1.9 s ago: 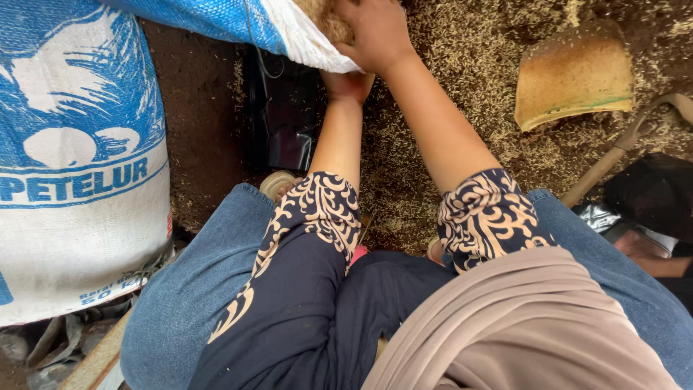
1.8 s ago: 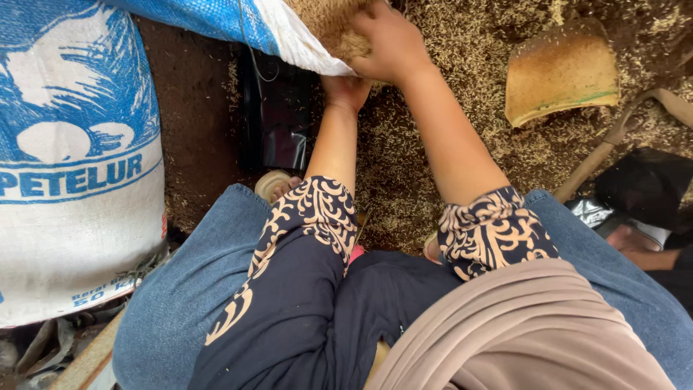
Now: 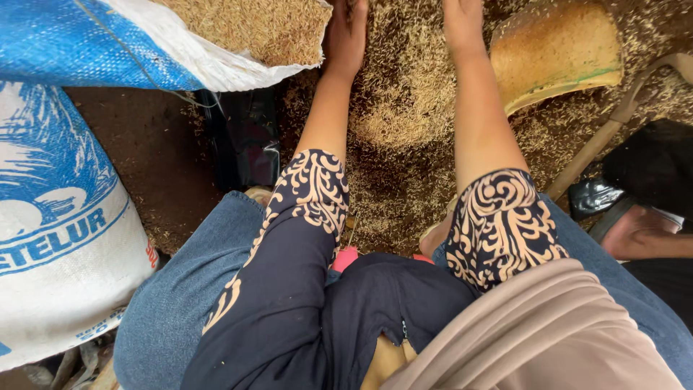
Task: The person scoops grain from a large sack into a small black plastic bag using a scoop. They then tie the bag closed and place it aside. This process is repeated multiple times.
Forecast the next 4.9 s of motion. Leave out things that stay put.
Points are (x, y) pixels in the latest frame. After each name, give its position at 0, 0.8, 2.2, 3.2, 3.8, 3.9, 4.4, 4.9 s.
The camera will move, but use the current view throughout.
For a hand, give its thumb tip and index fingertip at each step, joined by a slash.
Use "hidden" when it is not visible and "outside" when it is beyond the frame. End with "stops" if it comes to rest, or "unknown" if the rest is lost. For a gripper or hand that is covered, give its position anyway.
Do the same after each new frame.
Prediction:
left hand: (359, 9)/outside outside outside (364, 138)/(365, 99) (347, 106)/(317, 72) (341, 107)/(304, 80) (371, 110)/(352, 80) (346, 97)/(327, 82)
right hand: outside outside (385, 2)/outside (387, 134)/(379, 103) (406, 92)/(401, 53) (411, 93)/(398, 61) (407, 80)/(404, 50) (413, 66)/(431, 51)

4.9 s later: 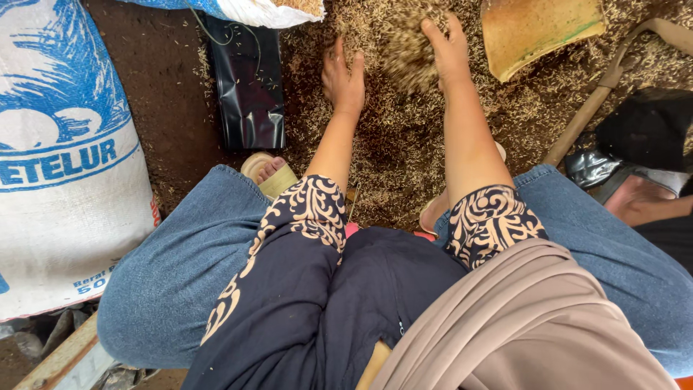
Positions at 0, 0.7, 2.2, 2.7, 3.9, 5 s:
left hand: (359, 55)/(339, 41) (362, 47)/(351, 36) (365, 75)/(342, 82) (339, 9)/(305, 5) (393, 138)/(383, 84) (278, 12)/outside
right hand: (429, 22)/(446, 12) (445, 30)/(434, 37) (414, 63)/(424, 71) outside (392, 102)/(406, 64) outside

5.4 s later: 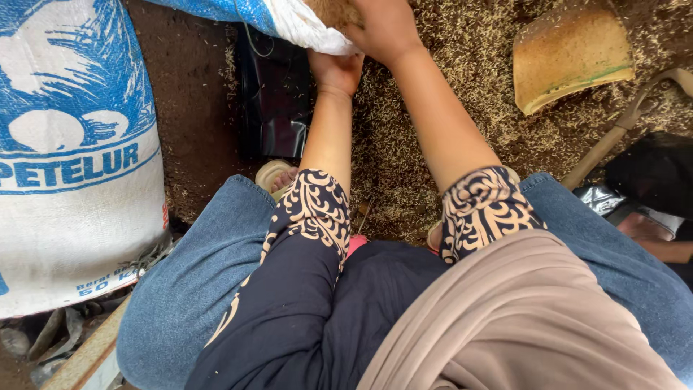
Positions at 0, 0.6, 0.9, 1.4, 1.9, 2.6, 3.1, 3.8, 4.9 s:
left hand: (315, 29)/(335, 14) (401, 52)/(396, 26) (397, 91)/(393, 57) (391, 34)/(376, 0) (409, 41)/(408, 30) (367, 56)/(352, 33) (370, 107)/(358, 83) (321, 150)/(301, 138) (308, 107)/(297, 95)

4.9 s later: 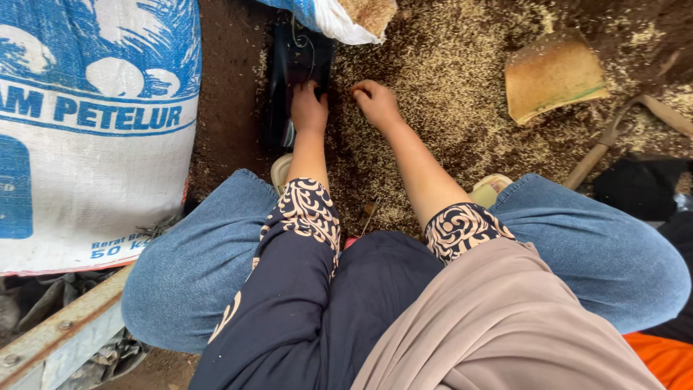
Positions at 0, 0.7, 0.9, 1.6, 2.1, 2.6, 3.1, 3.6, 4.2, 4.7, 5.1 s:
small black plastic bag: (300, 71) (303, 55) (310, 54) (365, 99) (435, 76) (458, 80) (459, 79) (455, 80) (450, 86) stops
left hand: (322, 96)/(313, 85) (309, 72)/(299, 75) (303, 65)/(299, 73) (348, 94)/(341, 94) (430, 75)/(433, 75) (456, 68)/(459, 62) (456, 68)/(461, 64) (454, 66)/(457, 64) (451, 72)/(455, 71) (450, 78)/(452, 70) (456, 80)/(457, 71)
right hand: (356, 94)/(353, 90) (329, 96)/(316, 75) (329, 96)/(316, 72) (389, 93)/(388, 87) (445, 81)/(442, 68) (466, 76)/(465, 60) (465, 77)/(465, 62) (463, 76)/(462, 64) (464, 74)/(459, 74) stops

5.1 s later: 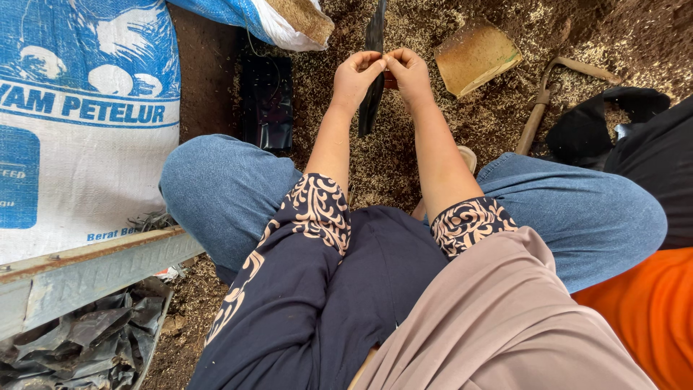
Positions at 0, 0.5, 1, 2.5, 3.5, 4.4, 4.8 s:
small black plastic bag: (375, 65) (373, 65) (376, 65) (370, 69) (379, 89) (396, 38) (377, 41)
left hand: (381, 63)/(380, 58) (377, 62)/(379, 56) (381, 65)/(381, 58) (361, 51)/(353, 64) (362, 65)/(361, 61) (381, 75)/(386, 43) (376, 49)/(381, 45)
right hand: (385, 56)/(385, 62) (385, 54)/(385, 60) (385, 56)/(384, 62) (385, 58)/(386, 62) (404, 59)/(400, 49) (396, 40)/(396, 34) (387, 48)/(384, 40)

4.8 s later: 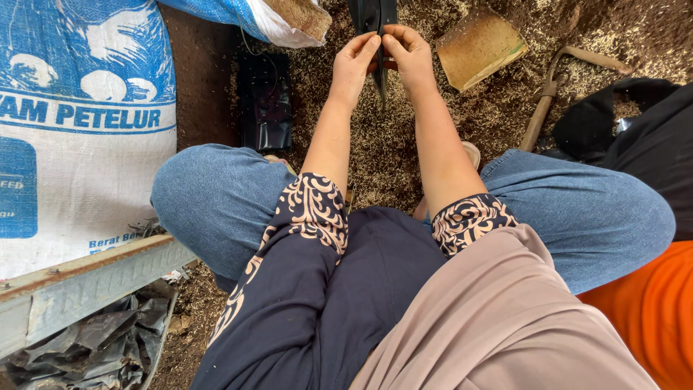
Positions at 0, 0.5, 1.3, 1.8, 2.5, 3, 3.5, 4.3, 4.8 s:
small black plastic bag: (377, 30) (379, 48) (369, 28) (392, 39) (376, 47) (369, 48) (385, 53) (397, 69) (369, 79)
left hand: (375, 39)/(381, 35) (359, 42)/(362, 45) (358, 43)/(354, 45) (373, 70)/(371, 57) (331, 23)/(334, 33) (362, 37)/(355, 36) (344, 75)/(343, 68) (365, 81)/(360, 78) (335, 72)/(325, 66)
right hand: (387, 37)/(384, 30) (397, 36)/(398, 45) (386, 48)/(389, 54) (404, 40)/(403, 36) (405, 55)/(405, 46) (384, 53)/(395, 24) (429, 27)/(423, 25) (441, 56)/(436, 44) (399, 71)/(404, 65)

